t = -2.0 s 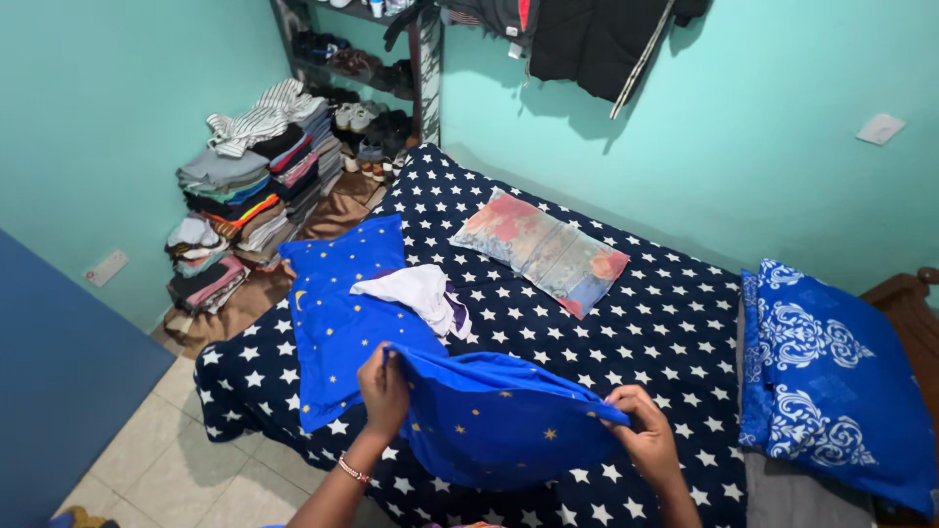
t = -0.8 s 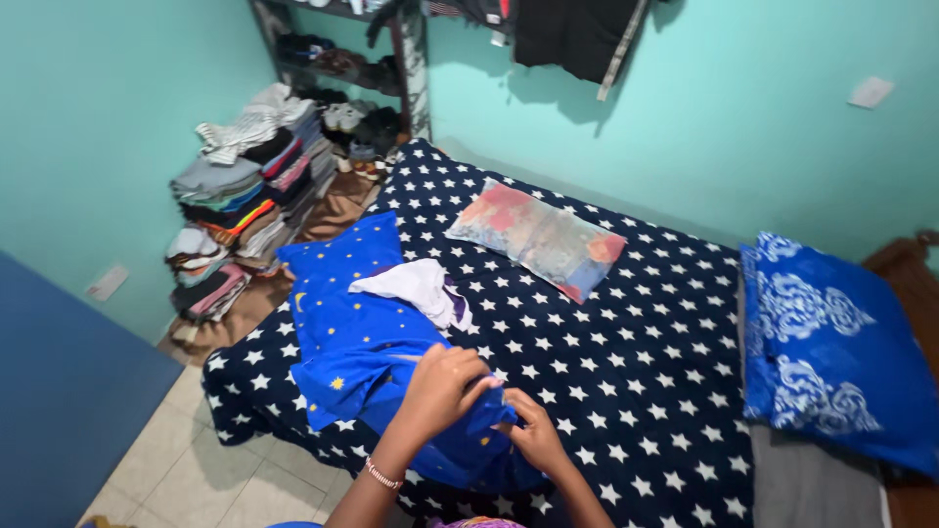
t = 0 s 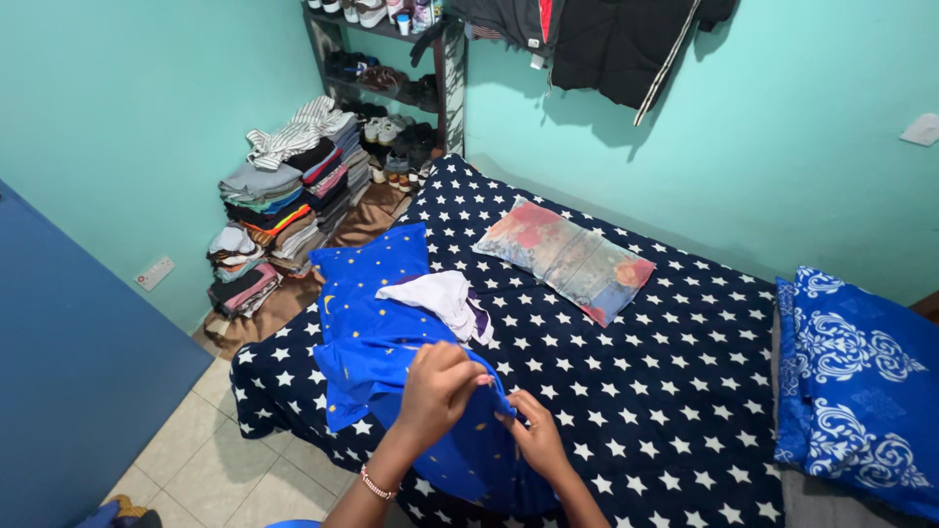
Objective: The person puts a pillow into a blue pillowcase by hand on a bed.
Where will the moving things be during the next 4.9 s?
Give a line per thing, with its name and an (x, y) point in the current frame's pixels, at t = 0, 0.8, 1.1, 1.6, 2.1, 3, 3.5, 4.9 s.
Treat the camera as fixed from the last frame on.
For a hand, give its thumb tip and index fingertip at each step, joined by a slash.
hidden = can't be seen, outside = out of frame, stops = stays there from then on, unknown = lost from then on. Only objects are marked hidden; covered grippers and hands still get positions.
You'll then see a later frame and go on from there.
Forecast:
pillow in blue moon-and-star pillowcase: (462, 443) (464, 447) (465, 434) (464, 414) (496, 448) (502, 477) (509, 479) (505, 492)
left hand: (491, 379)/(482, 378) (488, 388)/(463, 381) (469, 358)/(472, 355) (509, 417)/(515, 391) (453, 405)/(446, 384) (449, 424)/(445, 418) (444, 429)/(440, 424) (441, 408)/(428, 419)
right hand: (497, 418)/(499, 411) (490, 424)/(492, 413) (485, 418)/(500, 383) (525, 409)/(520, 387) (599, 440)/(582, 458) (554, 450)/(543, 437) (560, 450)/(561, 443) (512, 450)/(507, 429)

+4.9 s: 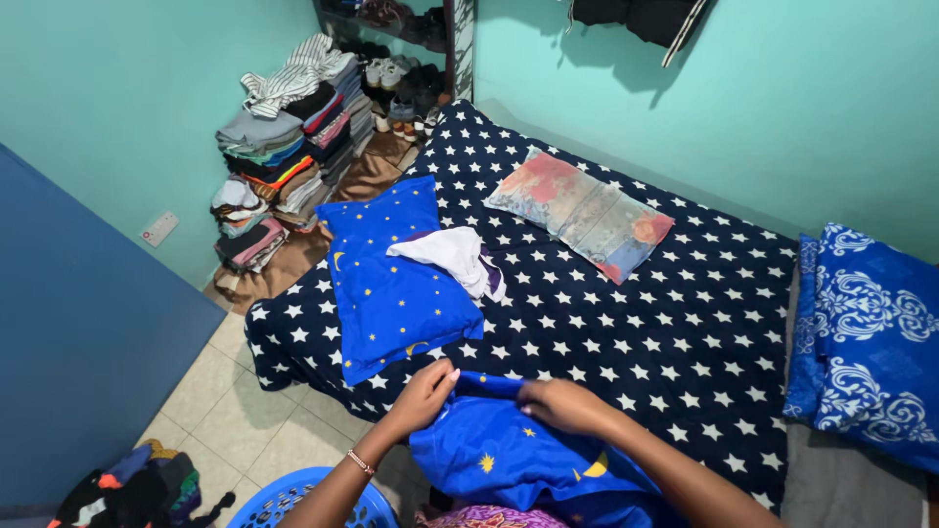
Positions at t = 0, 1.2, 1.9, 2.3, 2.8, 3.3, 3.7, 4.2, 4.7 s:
pillow in blue moon-and-star pillowcase: (521, 455) (548, 414) (551, 404) (567, 384) (534, 355) (526, 352) (529, 348) (542, 334) (568, 358)
left hand: (456, 373)/(443, 383) (447, 402)/(447, 382) (442, 359)/(439, 362) (437, 295)/(428, 307) (480, 355)/(459, 350) (482, 417)/(460, 410) (473, 414)/(481, 436) (431, 348)/(449, 355) (433, 294)/(440, 306)
right hand: (528, 415)/(522, 394) (683, 411)/(665, 396) (711, 375)/(706, 381) (768, 302)/(770, 294) (613, 338)/(608, 355) (593, 433)/(604, 438) (599, 443)/(589, 450) (676, 377)/(659, 379) (741, 329)/(728, 337)

